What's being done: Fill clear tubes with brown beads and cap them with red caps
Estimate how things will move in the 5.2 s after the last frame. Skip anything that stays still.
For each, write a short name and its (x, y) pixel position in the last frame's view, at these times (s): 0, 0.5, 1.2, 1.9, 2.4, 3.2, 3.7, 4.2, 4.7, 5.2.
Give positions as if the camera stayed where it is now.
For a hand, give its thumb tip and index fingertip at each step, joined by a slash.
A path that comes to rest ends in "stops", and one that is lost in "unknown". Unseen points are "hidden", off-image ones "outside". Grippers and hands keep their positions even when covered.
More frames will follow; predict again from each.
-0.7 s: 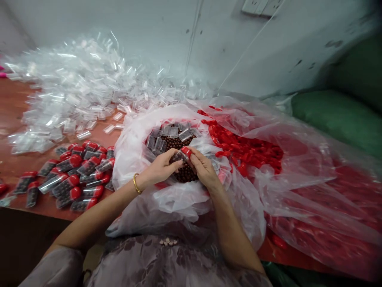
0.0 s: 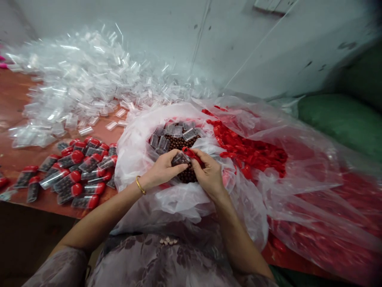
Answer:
red cap: (189, 152) (183, 154) (187, 173) (97, 154) hidden hidden hidden hidden hidden hidden
clear tube of brown beads: (180, 160) (177, 159) (180, 174) (92, 162) hidden hidden hidden hidden hidden hidden
red cap: hidden hidden hidden hidden hidden (211, 148) (210, 152) (204, 148) (186, 148) (185, 148)
clear tube of brown beads: hidden hidden hidden hidden (165, 150) (177, 146) (186, 143) (178, 152) (178, 153) (178, 155)
left hand: (189, 165)/(186, 159) (189, 162)/(181, 161) (185, 182)/(181, 180) (107, 158)/(100, 160) (161, 158)/(163, 154) (175, 158)/(171, 158) (192, 149)/(188, 140) (186, 156)/(182, 155) (189, 162)/(184, 156) (188, 165)/(182, 159)
right hand: (193, 159)/(187, 150) (190, 163)/(182, 152) (189, 146)/(171, 134) (178, 155)/(176, 153) (229, 156)/(227, 152) (205, 153)/(204, 153) (204, 155)/(207, 158) (197, 154)/(194, 149) (191, 152)/(183, 145) (189, 154)/(184, 149)

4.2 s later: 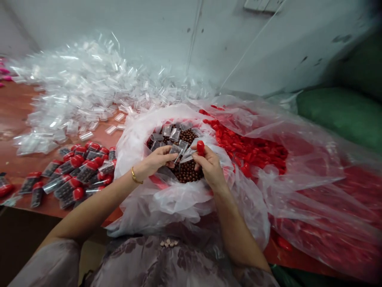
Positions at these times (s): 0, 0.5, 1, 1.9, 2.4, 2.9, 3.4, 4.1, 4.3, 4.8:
red cap: (201, 147) (183, 149) (182, 149) (181, 163) (182, 168) (166, 160) hidden hidden hidden hidden
clear tube of brown beads: (175, 152) (175, 154) (175, 156) (175, 165) (175, 170) (158, 166) hidden hidden hidden hidden
left hand: (182, 156)/(179, 156) (185, 162)/(181, 156) (185, 165)/(180, 159) (185, 173)/(177, 171) (184, 177)/(176, 176) (168, 168)/(163, 168) (89, 163)/(87, 157) (176, 145)/(171, 143) (166, 152)/(163, 153) (184, 156)/(183, 153)
right hand: (194, 154)/(191, 149) (187, 152)/(180, 146) (186, 155)/(181, 150) (184, 170)/(177, 160) (185, 141)/(168, 138) (200, 145)/(184, 142) (200, 163)/(197, 161) (232, 150)/(231, 144) (228, 149)/(225, 144) (236, 142)/(235, 139)

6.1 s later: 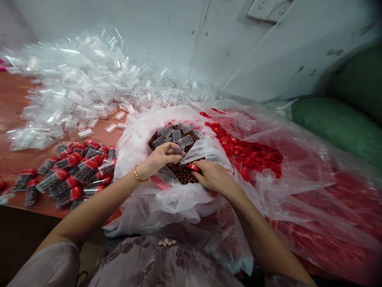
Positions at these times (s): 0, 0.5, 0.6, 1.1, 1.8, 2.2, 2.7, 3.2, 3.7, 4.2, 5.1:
red cap: (193, 167) (188, 168) (191, 165) (189, 146) (185, 148) (186, 150) (182, 154) (184, 168) (175, 159) hidden hidden
clear tube of brown beads: (175, 151) (174, 151) (175, 152) (176, 156) (177, 154) (177, 155) (175, 157) (177, 169) (170, 164) hidden hidden
left hand: (184, 158)/(180, 150) (183, 158)/(180, 150) (183, 159)/(180, 151) (184, 165)/(181, 154) (186, 159)/(183, 155) (187, 159)/(182, 156) (187, 159)/(180, 160) (185, 178)/(177, 177) (184, 167)/(174, 170) (101, 162)/(104, 156) (168, 157)/(163, 157)
right hand: (194, 171)/(193, 171) (193, 172)/(191, 174) (193, 168)/(192, 171) (180, 152)/(181, 154) (189, 153)/(181, 143) (190, 153)/(182, 144) (183, 161)/(178, 148) (188, 132)/(168, 130) (213, 128)/(183, 121) (227, 147)/(227, 143) (206, 151)/(206, 153)

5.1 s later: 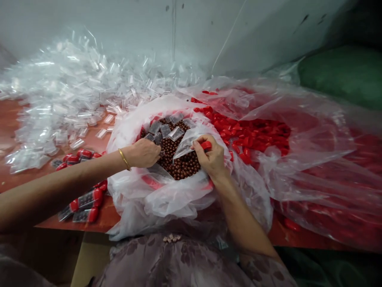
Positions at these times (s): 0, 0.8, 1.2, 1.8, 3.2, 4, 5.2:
red cap: (206, 146) (208, 145) (202, 143) (175, 149) (173, 162) (173, 164) hidden
clear tube of brown beads: hidden (171, 136) (163, 153) (162, 154) (166, 167) (165, 167) hidden
left hand: (159, 155)/(154, 155) (177, 143)/(178, 134) (170, 157)/(168, 153) (169, 161)/(171, 154) (174, 173)/(167, 171) (173, 175)/(168, 173) unknown
right hand: (194, 142)/(196, 144) (198, 141)/(199, 143) (202, 141)/(195, 143) (167, 153)/(165, 148) (173, 168)/(170, 157) (175, 131)/(160, 138) (236, 151)/(237, 150)

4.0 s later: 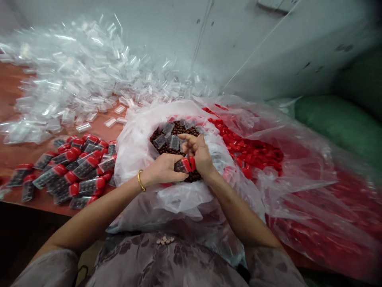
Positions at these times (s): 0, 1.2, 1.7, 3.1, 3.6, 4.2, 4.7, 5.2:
red cap: hidden hidden (210, 149) (215, 144) (195, 153) (186, 145) (182, 147) (184, 151)
right hand: (200, 134)/(177, 137) (239, 164)/(239, 164) (217, 149)/(223, 154) (214, 151)/(211, 144) (188, 158)/(184, 152) (192, 148)/(182, 141) (187, 153)/(178, 141) (194, 142)/(179, 146)

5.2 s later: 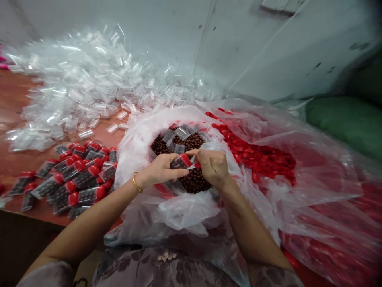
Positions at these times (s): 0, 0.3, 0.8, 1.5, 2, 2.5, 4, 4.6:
red cap: (186, 160) (187, 171) (168, 162) hidden hidden hidden hidden hidden
clear tube of brown beads: (178, 164) (179, 172) (160, 168) hidden hidden hidden hidden hidden
red cap: hidden hidden hidden hidden hidden hidden (190, 154) (187, 165)
clear tube of brown beads: hidden hidden hidden hidden hidden (187, 152) (181, 161) (179, 168)
left hand: (190, 173)/(182, 172) (191, 182)/(179, 179) (167, 172)/(165, 169) (167, 155)/(172, 156) (176, 160)/(173, 162) (187, 155)/(184, 154) (190, 168)/(182, 169) (190, 173)/(179, 175)
right hand: (196, 152)/(180, 154) (194, 141)/(174, 130) (218, 145)/(203, 138) (243, 176)/(241, 173) (252, 183)/(247, 180) (254, 169)/(255, 170) (196, 163)/(187, 148) (192, 175)/(184, 155)

